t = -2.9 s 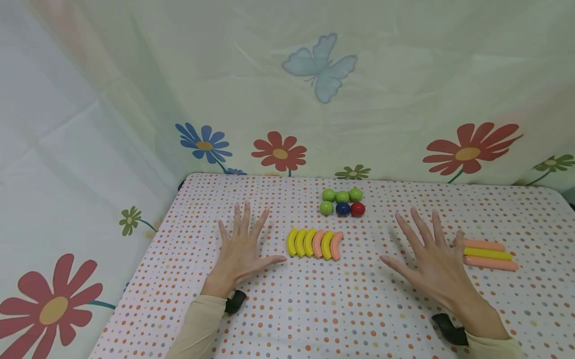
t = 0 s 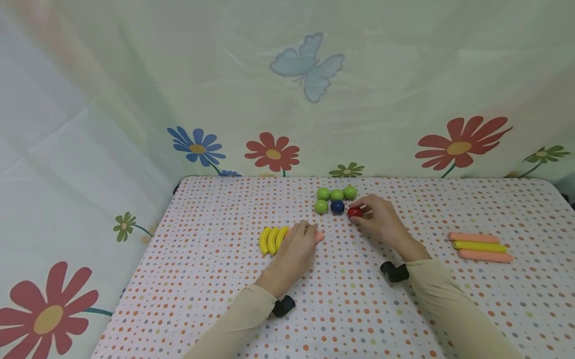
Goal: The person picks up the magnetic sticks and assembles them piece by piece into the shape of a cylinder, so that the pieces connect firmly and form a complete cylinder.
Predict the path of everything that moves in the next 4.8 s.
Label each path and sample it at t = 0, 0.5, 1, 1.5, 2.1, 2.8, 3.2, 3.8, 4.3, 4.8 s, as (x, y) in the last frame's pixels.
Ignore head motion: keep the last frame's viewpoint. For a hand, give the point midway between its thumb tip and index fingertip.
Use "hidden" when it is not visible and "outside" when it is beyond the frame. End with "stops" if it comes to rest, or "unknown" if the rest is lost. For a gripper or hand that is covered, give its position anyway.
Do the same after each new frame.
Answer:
red magnetic ball: (354, 212) (353, 228) (347, 236) (345, 238) (358, 238) (387, 238) (387, 237) (383, 234) (378, 233) (374, 233)
pink curved magnetic stick: (318, 237) (324, 239) (330, 239) (330, 240) (338, 240) (363, 237) (364, 235) (361, 230) (356, 226) (355, 226)
green magnetic ball: (321, 206) (321, 206) (321, 206) (321, 206) (321, 206) (324, 208) (321, 213) (333, 237) (337, 233) (337, 231)
left hand: (327, 235) (331, 242) (340, 242) (342, 242) (340, 236) (337, 208) (335, 213) (349, 238) (352, 234) (352, 232)
right hand: (364, 214) (361, 230) (354, 242) (351, 242) (362, 241) (391, 242) (390, 240) (388, 235) (383, 233) (380, 234)

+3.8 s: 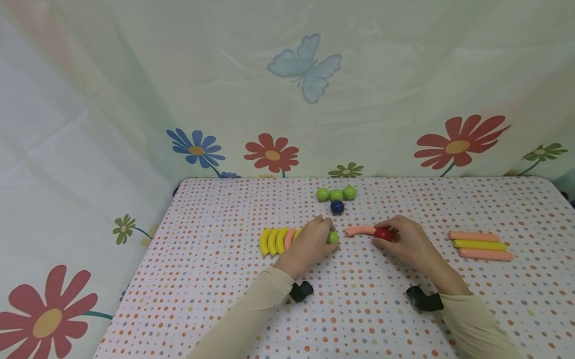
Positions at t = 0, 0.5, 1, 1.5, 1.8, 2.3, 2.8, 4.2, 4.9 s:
red magnetic ball: (383, 234) (378, 233) (374, 234) (373, 245) (373, 252) (383, 252) (386, 252) hidden hidden
pink curved magnetic stick: (360, 230) (356, 226) (355, 226) (354, 232) (357, 233) (371, 232) (374, 231) hidden hidden
green magnetic ball: (332, 237) (336, 233) (337, 231) (337, 232) (337, 232) (349, 227) (352, 227) (344, 228) (345, 228)
yellow curved magnetic stick: (298, 233) (298, 233) (298, 233) (298, 233) (301, 234) (306, 236) (319, 240) (334, 230) (334, 230)
left hand: (349, 239) (352, 234) (352, 232) (354, 232) (337, 231) (319, 236) (330, 242) (345, 232) (345, 233)
right hand: (387, 235) (383, 233) (380, 234) (368, 234) (369, 236) (383, 234) (387, 234) (354, 229) (355, 229)

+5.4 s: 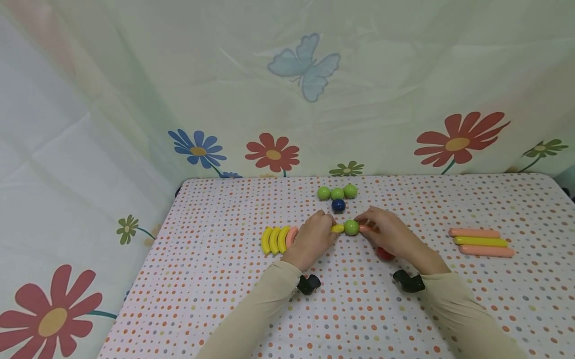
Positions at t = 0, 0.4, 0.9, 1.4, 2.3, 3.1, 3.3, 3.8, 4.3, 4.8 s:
red magnetic ball: (385, 254) (410, 263) (413, 264) (412, 264) (401, 267) stops
pink curved magnetic stick: (367, 229) (394, 237) stops
green magnetic ball: (351, 227) (378, 231) stops
yellow curved magnetic stick: (337, 228) (357, 232) (358, 234) (358, 233) (358, 229) (358, 223) stops
dark blue magnetic ball: (338, 205) (338, 206) (344, 214) (338, 229) (343, 242) (341, 236) (340, 234) stops
pink curved magnetic stick: (290, 236) (290, 236) (290, 236) (290, 236) (290, 236) (290, 236) (290, 236) (298, 236) (306, 236) (327, 242)
left hand: (349, 231) (350, 208) (356, 214) (352, 229) (356, 243) (351, 237) (353, 237) (322, 223) (318, 239) (338, 247)
right hand: (369, 227) (396, 233) (403, 236) (402, 235) (403, 238) (402, 239) (402, 240) (402, 239) (405, 240) (408, 242)

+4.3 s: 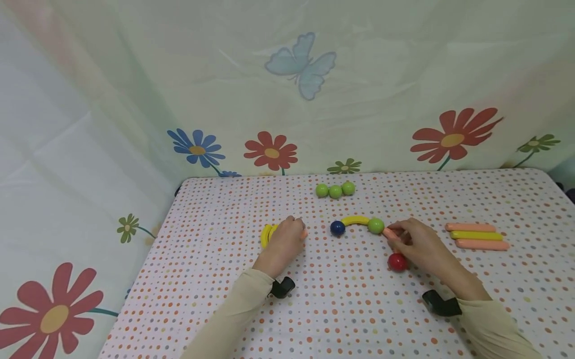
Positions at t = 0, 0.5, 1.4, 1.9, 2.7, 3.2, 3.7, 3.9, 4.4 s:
red magnetic ball: (397, 261) (396, 261) (379, 267) (335, 262) (321, 255) stops
pink curved magnetic stick: (391, 234) (391, 236) hidden hidden (343, 267) stops
green magnetic ball: (376, 225) (376, 226) (379, 230) (374, 244) (367, 251) (363, 256) stops
yellow curved magnetic stick: (356, 219) (356, 220) (360, 220) (359, 227) (357, 233) stops
pink curved magnetic stick: (305, 233) (325, 239) (328, 233) stops
left hand: (317, 236) (337, 244) (346, 236) (344, 233) stops
right hand: (402, 236) (405, 237) (388, 270) (344, 265) (345, 239) (346, 222) (349, 227) (349, 226) (370, 264)

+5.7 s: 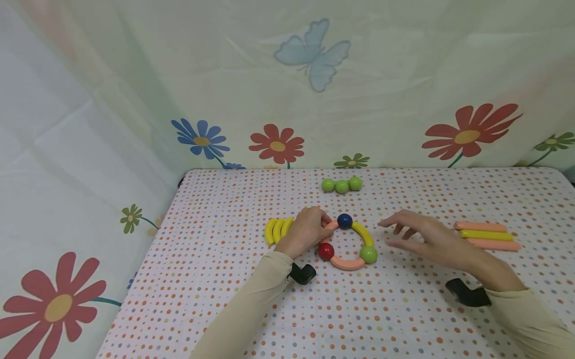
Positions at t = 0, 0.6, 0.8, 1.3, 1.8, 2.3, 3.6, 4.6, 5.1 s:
pink straight magnetic stick: (481, 226) (479, 227) (477, 224) (466, 220) (372, 210) (342, 197) (343, 203) stops
yellow straight magnetic stick: (487, 234) (487, 234) (487, 234) (487, 234) (487, 234) (487, 234) (487, 234) (476, 231) (427, 223)
right hand: (396, 238) (492, 225) (490, 224) (473, 220) (377, 211) (355, 196) (401, 199) (484, 228) (435, 225)

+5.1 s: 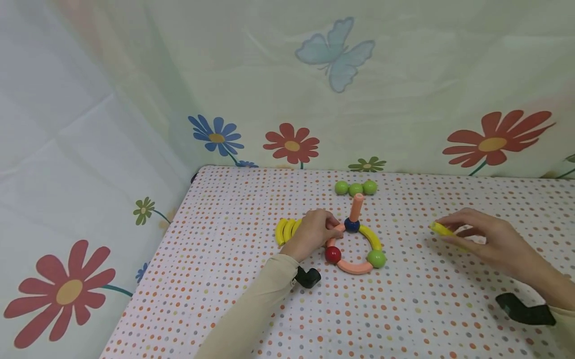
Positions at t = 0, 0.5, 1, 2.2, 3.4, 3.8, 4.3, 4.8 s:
pink curved magnetic stick: (338, 229) (337, 229) (337, 230) (337, 229) (331, 241) hidden hidden hidden
yellow straight magnetic stick: (447, 232) (388, 243) (383, 244) (386, 241) stops
pink straight magnetic stick: (519, 260) (519, 260) (519, 260) (511, 258) (331, 222) (328, 239) stops
right hand: (454, 235) (404, 240) (399, 240) (517, 252) (346, 224) (340, 237) (341, 237) (347, 235)

